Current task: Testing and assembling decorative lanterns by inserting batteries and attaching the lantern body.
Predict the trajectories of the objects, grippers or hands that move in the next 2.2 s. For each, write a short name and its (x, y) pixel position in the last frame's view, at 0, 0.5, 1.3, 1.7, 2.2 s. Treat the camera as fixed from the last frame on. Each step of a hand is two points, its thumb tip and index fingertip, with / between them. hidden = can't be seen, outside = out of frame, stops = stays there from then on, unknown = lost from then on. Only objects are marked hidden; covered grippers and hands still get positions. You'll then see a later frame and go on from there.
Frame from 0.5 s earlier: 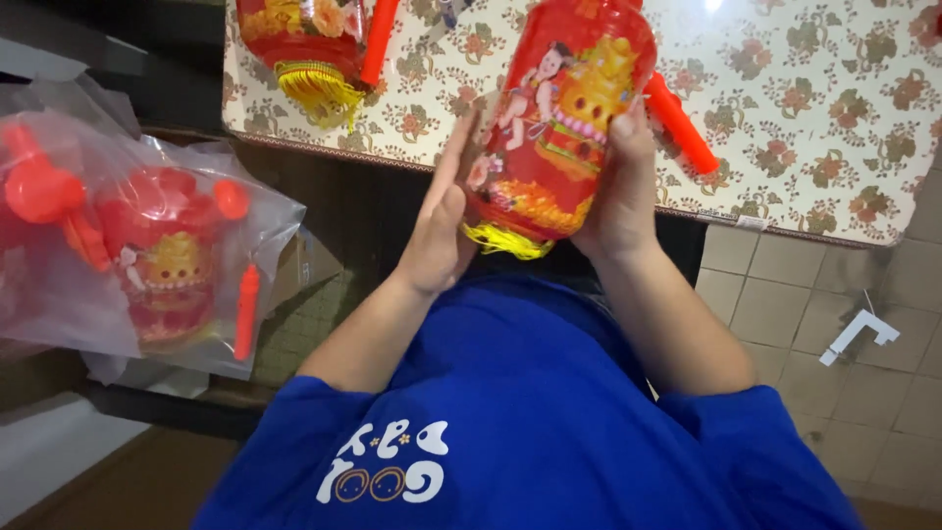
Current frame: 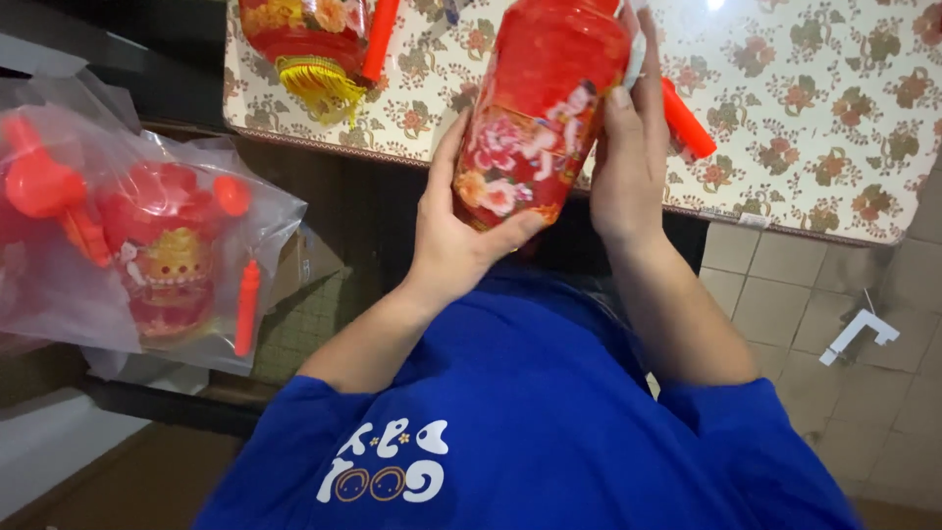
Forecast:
red decorated lantern with yellow tassel: (539, 112) (515, 117) (521, 95) (531, 123) (530, 120)
white wiping cloth: (634, 59) (536, 83) (491, 140) (584, 41) (520, 98)
left hand: (536, 217)/(467, 116) (539, 210)/(451, 114) (511, 209)/(426, 110) (509, 217)/(483, 172) (536, 220)/(448, 138)
right hand: (610, 84)/(635, 21) (546, 138)/(552, 53) (507, 194)/(502, 130) (585, 74)/(589, 2) (524, 132)/(509, 72)

